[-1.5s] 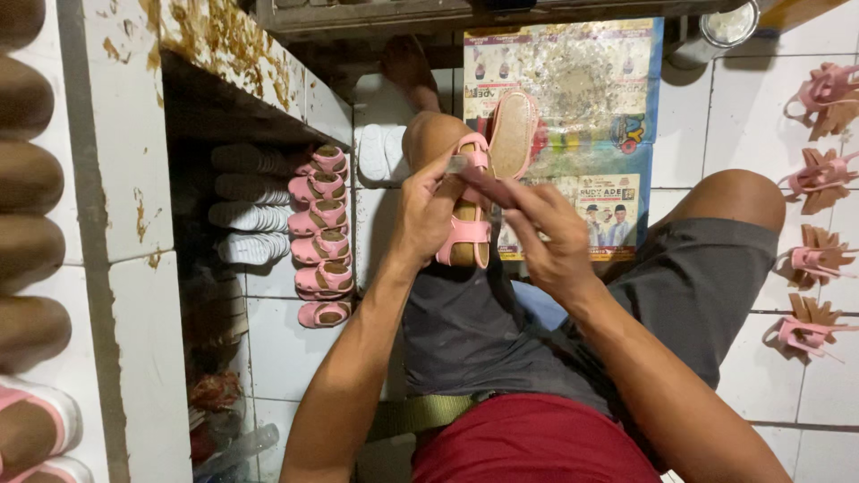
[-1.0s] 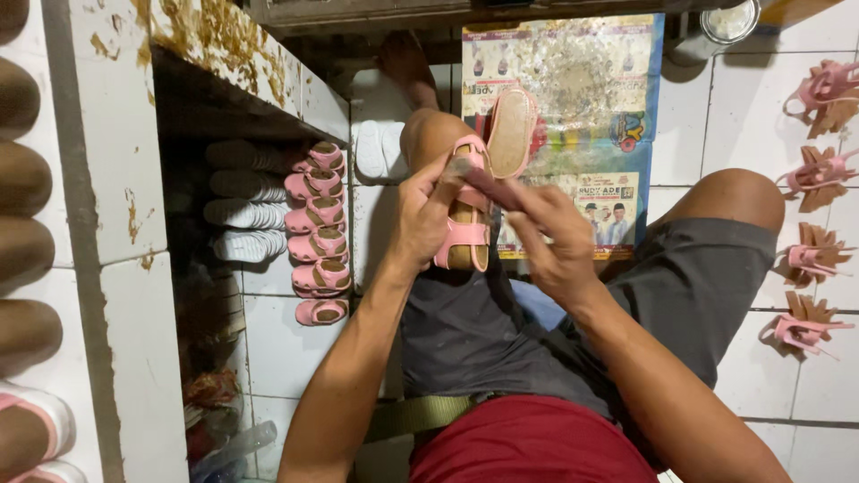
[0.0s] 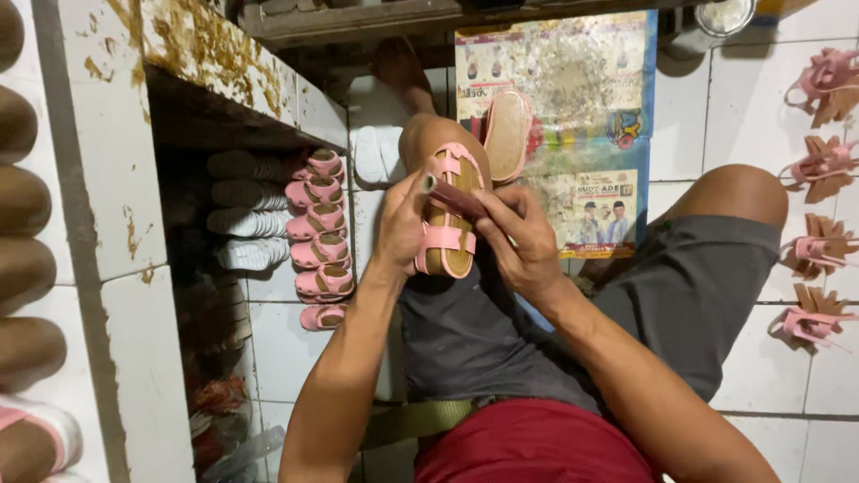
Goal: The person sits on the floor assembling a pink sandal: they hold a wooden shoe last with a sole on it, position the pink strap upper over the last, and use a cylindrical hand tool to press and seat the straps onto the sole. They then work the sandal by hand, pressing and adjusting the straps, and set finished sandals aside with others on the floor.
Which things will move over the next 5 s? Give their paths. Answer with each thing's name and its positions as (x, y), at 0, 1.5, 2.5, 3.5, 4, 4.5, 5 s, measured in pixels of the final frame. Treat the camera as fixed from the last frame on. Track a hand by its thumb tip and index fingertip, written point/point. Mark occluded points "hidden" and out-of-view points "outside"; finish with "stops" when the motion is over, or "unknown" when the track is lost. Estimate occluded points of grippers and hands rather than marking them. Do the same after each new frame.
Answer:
pink sandal on a last: (448, 217) (458, 237) (468, 205) (466, 212) (481, 226) (479, 229) (479, 214)
maroon cylindrical hand tool: (458, 199) (489, 207) (530, 201) (539, 203) (530, 229) (506, 223) (540, 219)
left hand: (423, 165)/(460, 169) (483, 237)/(490, 189) (492, 236)/(493, 159) (493, 244)/(487, 164) (493, 254)/(502, 184) (485, 248)/(501, 179) (500, 246)/(499, 172)
right hand: (486, 222)/(482, 194) (521, 224)/(515, 198) (539, 214)/(540, 183) (539, 220)/(535, 191) (543, 241)/(544, 211) (537, 243)/(532, 214) (546, 231)/(545, 204)

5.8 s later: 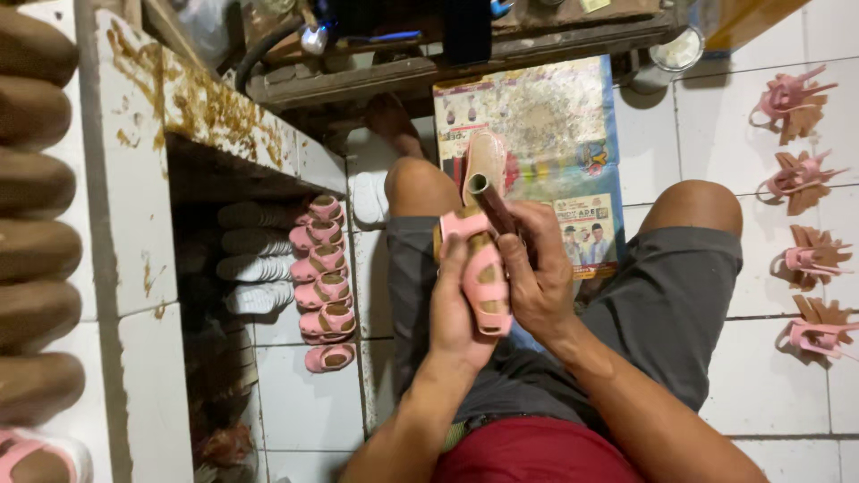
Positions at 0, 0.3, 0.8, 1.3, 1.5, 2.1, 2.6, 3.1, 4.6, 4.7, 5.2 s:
pink sandal on a last: (481, 272) (448, 250) (459, 254) (452, 257) (463, 257) (435, 232) (440, 235) (446, 251) (447, 255) stops
maroon cylindrical hand tool: (494, 208) (502, 275) (494, 297) (513, 269) (500, 302) (452, 268) (479, 268) (486, 249) (503, 229) (458, 233) (489, 224)
left hand: (452, 233)/(474, 213) (430, 220)/(446, 216) (441, 222)/(456, 217) (431, 222)/(443, 211) (442, 224)/(462, 215) (423, 202)/(405, 182) (426, 204)/(412, 184) (439, 216)/(427, 190) (445, 223)/(435, 198) (446, 224)/(432, 195) (454, 222)/(443, 198)
right hand: (508, 244)/(508, 215) (516, 287)/(512, 260) (514, 297)/(507, 273) (528, 277)/(521, 253) (515, 301)/(512, 279) (487, 280)/(474, 256) (496, 271)/(482, 248) (505, 253)/(489, 230) (520, 242)/(514, 214) (496, 250)/(485, 225) (505, 244)/(500, 213)

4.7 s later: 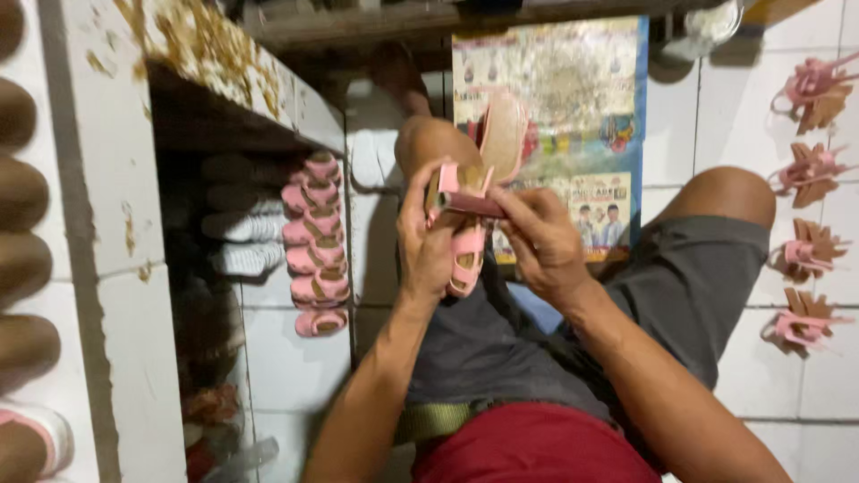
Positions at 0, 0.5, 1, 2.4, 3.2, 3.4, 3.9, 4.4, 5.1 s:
pink sandal on a last: (462, 229) (464, 232) (463, 229) (393, 246) (319, 312) (317, 320) stops
maroon cylindrical hand tool: (474, 204) (508, 197) (493, 191) (595, 221) (644, 190) (613, 146) (594, 110) (592, 110) (587, 99)
left hand: (465, 194)/(450, 160) (471, 193)/(460, 165) (463, 191)/(453, 165) (389, 267)/(377, 240) (298, 270)/(286, 314) (335, 274)/(288, 317) (424, 244)/(426, 255) (416, 262)/(403, 233) outside
right hand: (512, 226)/(505, 198) (524, 220)/(523, 186) (519, 213)/(514, 183) (553, 227)/(559, 192) (612, 210)/(608, 201) (601, 164)/(597, 171) (568, 126)/(591, 97) (541, 141)/(541, 171) (521, 115)/(516, 121)

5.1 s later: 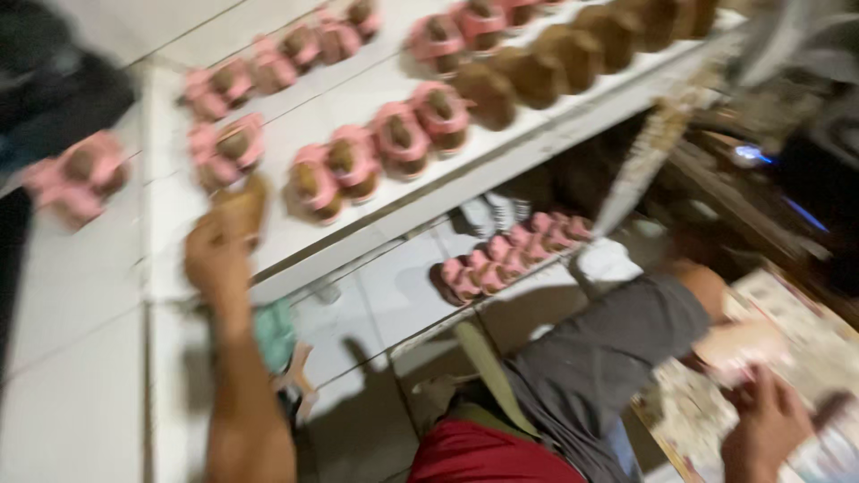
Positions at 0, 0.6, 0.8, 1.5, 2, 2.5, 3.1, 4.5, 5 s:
maroon cylindrical hand tool: (832, 411) (805, 433) stops
wooden shoe last: (243, 204) (679, 419) (711, 469) (712, 453) (706, 469) (710, 435) (769, 448) (757, 420) outside
wooden shoe last: (231, 228) (654, 366) (700, 410) (713, 411) stops
pink and tan sole: (741, 346) (741, 346) (741, 346) (722, 350) (733, 347) (654, 357) (827, 399) (791, 375) outside
left hand: (227, 204)/(226, 211) (627, 390)/(632, 375) (687, 410)/(701, 406) (712, 334)/(720, 316) (740, 349)/(730, 341) (640, 347)/(650, 330) outside/(787, 387) (761, 453)/(766, 372) outside
right hand: (764, 354)/(752, 355) (730, 433)/(705, 390) (788, 481)/(768, 463) (755, 460)/(746, 448) (722, 475)/(706, 444) (689, 462)/(719, 433) (688, 460)/outside (677, 457)/(763, 479) outside

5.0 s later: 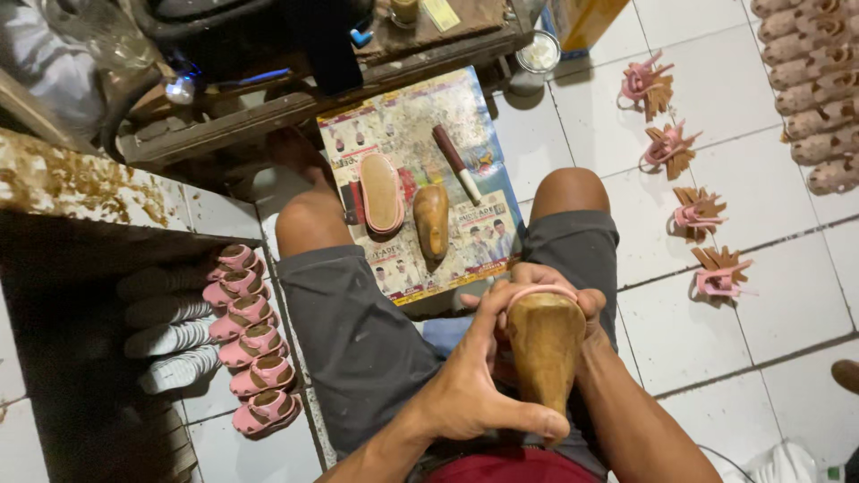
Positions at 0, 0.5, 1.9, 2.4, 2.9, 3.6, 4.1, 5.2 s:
wooden shoe last: (545, 349) (503, 297) (572, 278) (594, 266) (407, 187) (460, 176) (452, 158) (458, 240)
pink and tan sole: (542, 294) (486, 243) (588, 261) (609, 222) (418, 162) hidden hidden (434, 185)
pink strap upper: (719, 278) (719, 278) (735, 277) (702, 172) (440, 110) (441, 99) (560, 134) (529, 234)
pink strap upper: hidden hidden (730, 265) (706, 189) (450, 137) (429, 119) stops
left hand: (556, 431)/(536, 291) (529, 353)/(475, 249) (573, 283)/(541, 201) (601, 309)/(570, 223) (416, 201)/(371, 150) (479, 214)/(475, 144) (476, 190)/(439, 122) (481, 270)/(411, 182)
right hand: (591, 305)/(532, 304) (543, 277)/(515, 259) (714, 248)/(708, 250) (717, 221)/(720, 205) (456, 112)/(451, 113) (456, 102)/(459, 87) (560, 158)/(565, 162) (495, 283)/(509, 242)

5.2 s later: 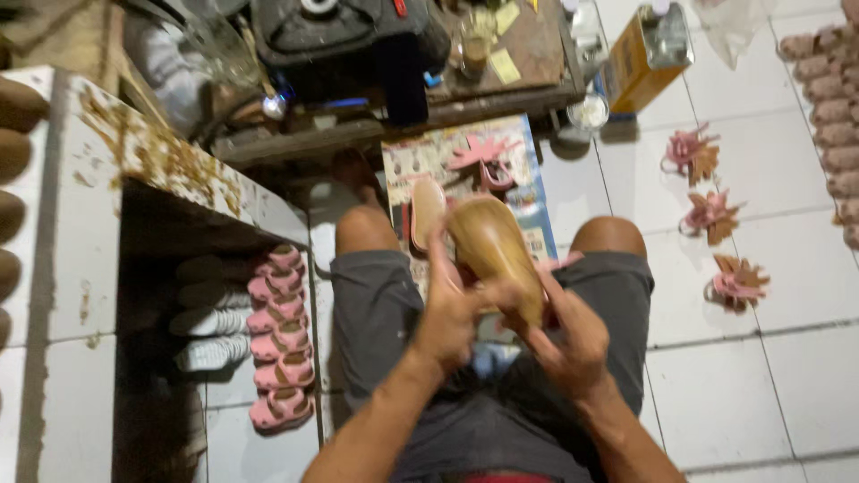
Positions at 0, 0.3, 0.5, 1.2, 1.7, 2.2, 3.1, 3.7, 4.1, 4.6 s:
wooden shoe last: (495, 258) (448, 247) (449, 258) (488, 296) (474, 302) (480, 350) (482, 440) (482, 440) (490, 451) (488, 457)
pink strap upper: (561, 266) (580, 283) (589, 282) (465, 268) (471, 263) (487, 316) (488, 417) stops
left hand: (514, 285)/(459, 203) (459, 261)/(419, 214) (466, 273)/(424, 227) (495, 313)/(497, 286) (501, 319)/(504, 298) (495, 384)/(495, 302) outside/(516, 407) outside/(491, 420) (476, 434)/(470, 392) (465, 422)/(468, 398)
right hand: (523, 310)/(541, 272) (590, 282)/(604, 279) (612, 288)/(610, 301) (495, 323)/(508, 316) (495, 341)/(541, 282) (504, 332)/(509, 327) (506, 452)/(511, 428) (492, 428)/(485, 402) (498, 439)/(485, 403) (493, 432)/(481, 401)

